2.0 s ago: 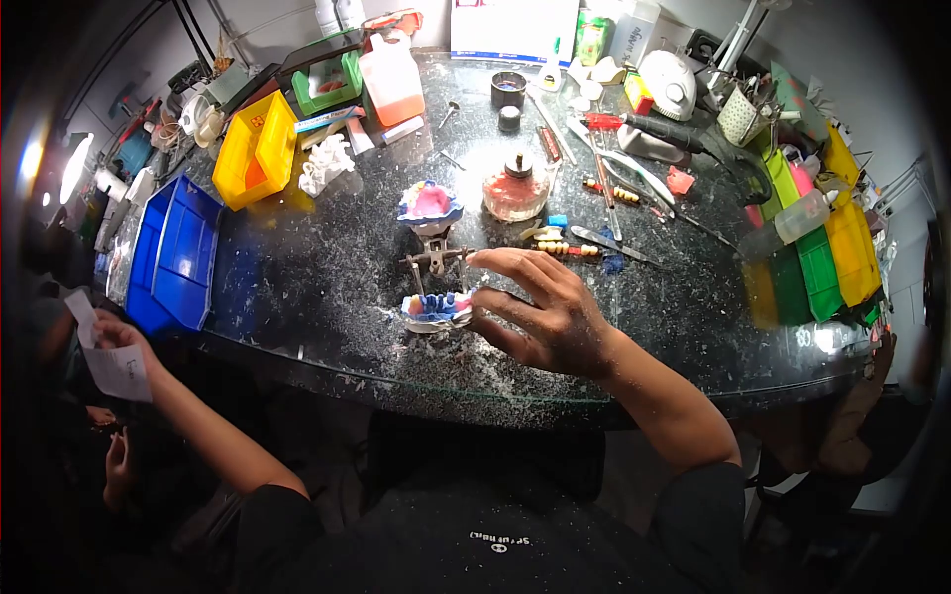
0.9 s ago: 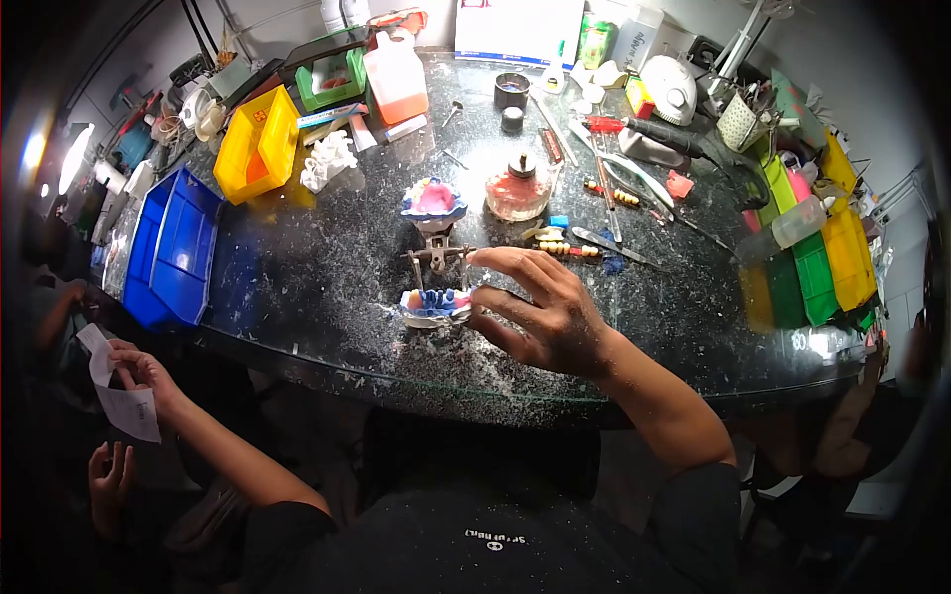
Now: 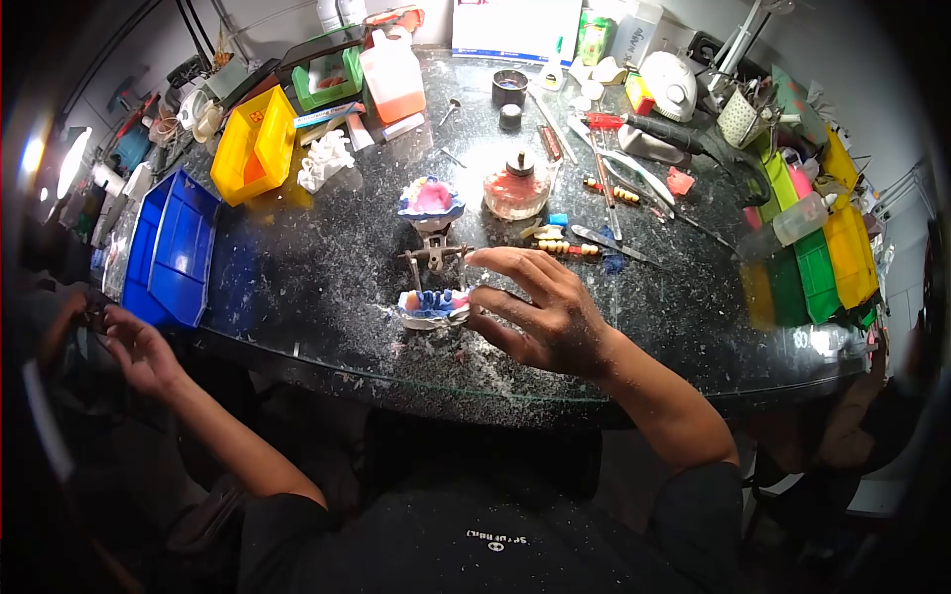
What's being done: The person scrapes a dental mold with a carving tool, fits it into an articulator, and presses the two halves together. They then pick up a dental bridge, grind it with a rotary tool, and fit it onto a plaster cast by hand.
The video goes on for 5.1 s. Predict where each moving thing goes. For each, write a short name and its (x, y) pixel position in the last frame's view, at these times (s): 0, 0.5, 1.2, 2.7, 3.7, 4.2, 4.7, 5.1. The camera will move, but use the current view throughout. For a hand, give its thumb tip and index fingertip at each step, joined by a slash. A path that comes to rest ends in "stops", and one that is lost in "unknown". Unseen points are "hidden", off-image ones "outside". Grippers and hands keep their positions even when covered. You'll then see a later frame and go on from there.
articulator with dental casts: (434, 255) (434, 255) (435, 249) (390, 215) (386, 166) stops
wax carving knife with brown handle: (605, 184) (605, 184) (605, 184) (601, 174) (605, 178) (607, 180) (585, 190) (568, 197)
left hand: (109, 345)/(106, 325) (404, 140)/(413, 152) (446, 224)/(440, 174) (320, 151)/(379, 154) (404, 237)/(389, 181) (409, 237)/(388, 182) (417, 241)/(390, 185) (416, 240)/(388, 185)
right hand: (477, 320)/(483, 300) (476, 317)/(482, 297) (471, 317)/(473, 292) (618, 183)/(601, 163) unknown

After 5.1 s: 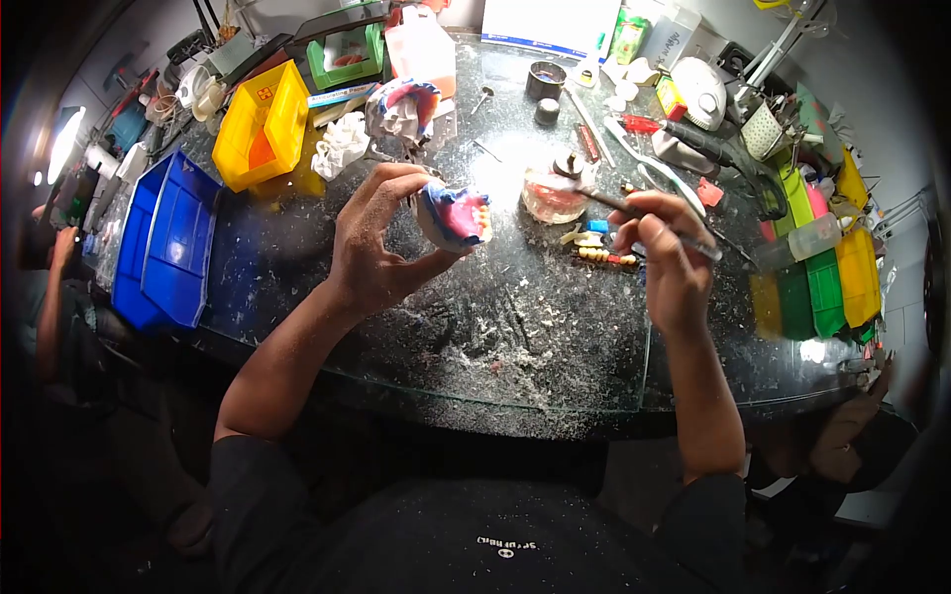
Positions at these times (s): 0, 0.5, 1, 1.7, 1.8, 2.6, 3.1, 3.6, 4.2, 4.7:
articulator with dental casts: (425, 160) (425, 163) (426, 163) (425, 164) (425, 163) (423, 157) (403, 142) (478, 161) (498, 170) (447, 177)
wax carving knife with brown handle: (627, 211) (581, 239) (587, 238) (592, 241) (594, 241) (648, 209) (706, 192) (715, 195) stops
left hand: (461, 245)/(436, 182) (462, 248)/(437, 182) (462, 247)/(439, 185) (460, 247)/(438, 185) (460, 247)/(438, 185) (456, 241)/(430, 175) (369, 49)/(407, 66) (548, 86)/(517, 134) (593, 114)/(536, 151) (518, 108)/(505, 151)
right hand: (647, 222)/(630, 203) (602, 249)/(584, 224) (604, 247)/(590, 224) (608, 250)/(596, 229) (610, 250)/(597, 229) (675, 218)/(662, 201) (713, 197)/(709, 184) (714, 201)/(714, 190) stops

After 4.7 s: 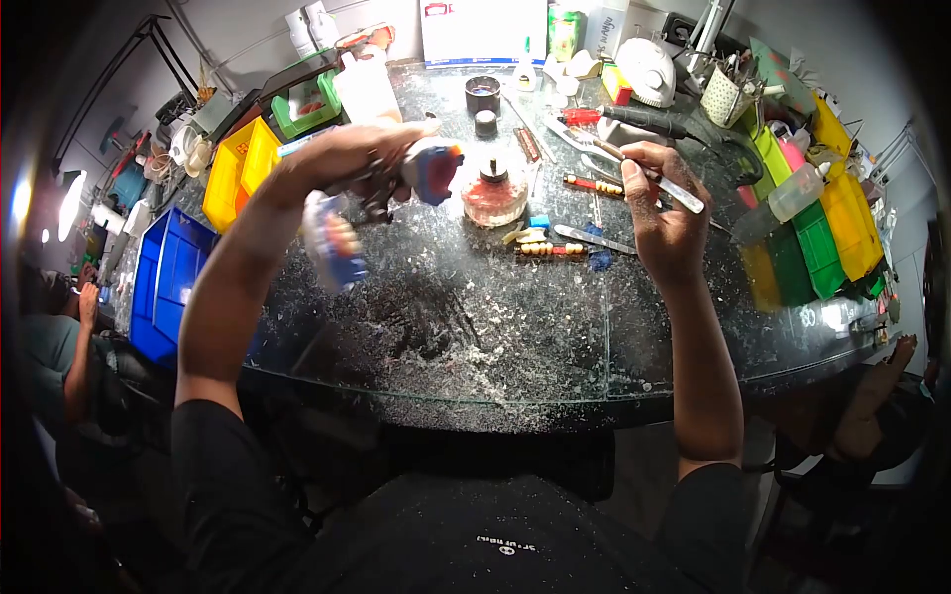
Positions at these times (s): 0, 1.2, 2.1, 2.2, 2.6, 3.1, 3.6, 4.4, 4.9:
articulator with dental casts: (379, 200) (385, 295) (382, 286) (381, 286) (379, 283) (384, 277) (392, 267) (342, 186) (395, 188)
wax carving knife with brown handle: (627, 162) (577, 162) (591, 183) (589, 182) (577, 182) (579, 182) (598, 174) (577, 162) (622, 151)
left hand: (426, 128)/(429, 168) (362, 212)/(414, 233) (350, 206)/(407, 215) (350, 209)/(400, 209) (341, 209)/(402, 216) (348, 203)/(395, 211) (352, 195)/(395, 194) (273, 180)/(306, 154) (433, 107)/(428, 155)
right hand: (633, 167)/(630, 157) (588, 176)/(579, 152) (583, 185)/(579, 166) (581, 184)/(577, 165) (564, 194)/(573, 166) (565, 199)/(574, 165) (595, 179)/(593, 162) (598, 170)/(585, 158) (633, 158)/(625, 142)

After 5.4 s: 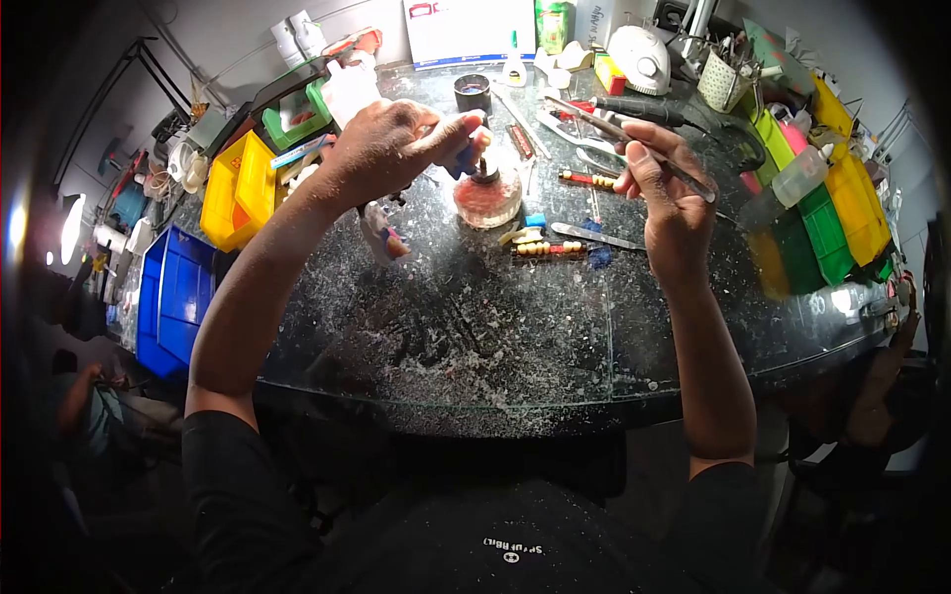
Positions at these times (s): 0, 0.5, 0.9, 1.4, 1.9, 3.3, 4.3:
articulator with dental casts: (409, 193) (411, 192) (372, 190) (395, 296) (391, 300) (392, 282) (392, 285)
wax carving knife with brown handle: (630, 143) (634, 138) (592, 157) (564, 166) (563, 166) (546, 190) (544, 188)
left hand: (471, 135)/(453, 147) (478, 128)/(439, 149) (331, 103)/(377, 118) (366, 210)/(402, 218) (364, 221)/(412, 232) (353, 210)/(401, 214) (354, 211)/(401, 216)
right hand: (633, 149)/(625, 127) (636, 148)/(632, 129) (598, 168)/(590, 155) (586, 166)/(568, 151) (587, 166)/(570, 152) (551, 192)/(545, 182) (549, 191)/(543, 180)

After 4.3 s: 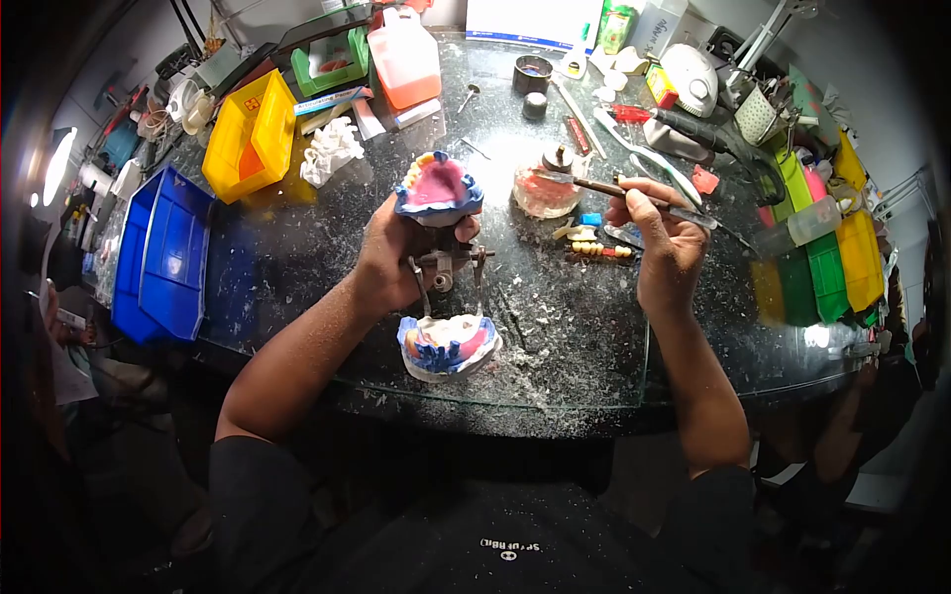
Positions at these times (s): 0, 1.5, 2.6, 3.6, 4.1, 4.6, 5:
articulator with dental casts: (443, 267) (466, 308) (468, 314) (475, 309) (480, 305) stops
wax carving knife with brown handle: (627, 195) (590, 214) (578, 219) (581, 217) stops
left hand: (409, 177)/(465, 192) (453, 198)/(497, 227) (458, 199)/(504, 231) (460, 207)/(503, 236) (459, 210)/(503, 230) (469, 224)/(500, 231) (458, 211)/(504, 230)
right hand: (633, 199)/(627, 186) (605, 227)/(602, 204) (588, 231)/(584, 211) (589, 228)/(587, 206) (599, 224)/(596, 204) (590, 225)/(587, 205) (598, 224)/(596, 203)

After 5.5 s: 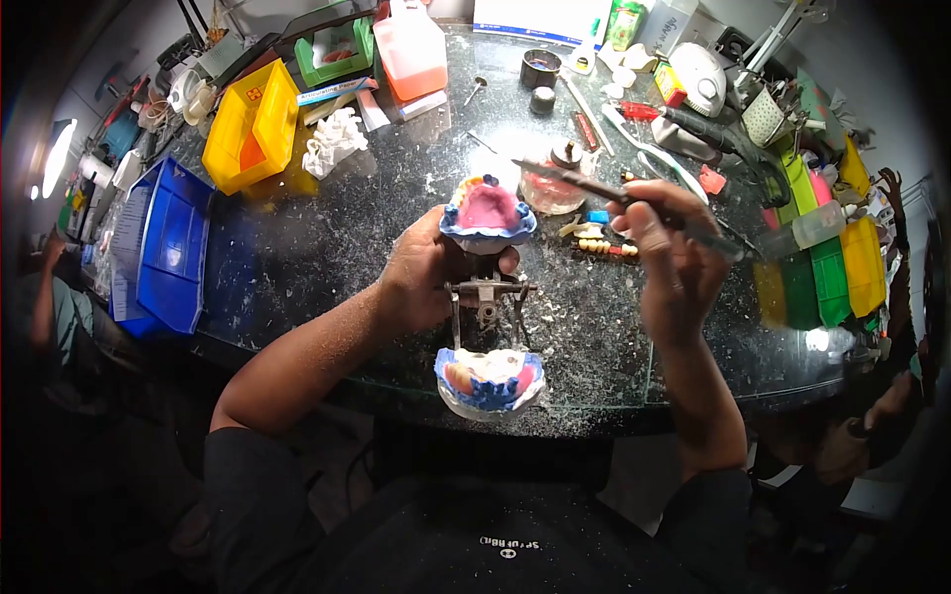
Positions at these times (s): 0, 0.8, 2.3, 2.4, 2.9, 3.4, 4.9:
articulator with dental casts: (487, 297) (450, 255) (468, 266) (469, 267) (468, 272) (459, 294) (458, 296)
wax carving knife with brown handle: (627, 200) (644, 175) (622, 153) stops
left hand: (462, 202)/(510, 219) (408, 165)/(462, 172) (448, 197)/(495, 231) (450, 197)/(497, 233) (453, 211)/(500, 231) (443, 254)/(494, 244) (449, 259)/(495, 246)
right hand: (634, 210)/(634, 191) (597, 222)/(638, 169) (517, 311)/(521, 278) (518, 314)/(521, 278) (515, 319)/(520, 280) (511, 324)/(512, 298) (510, 324)/(511, 299)

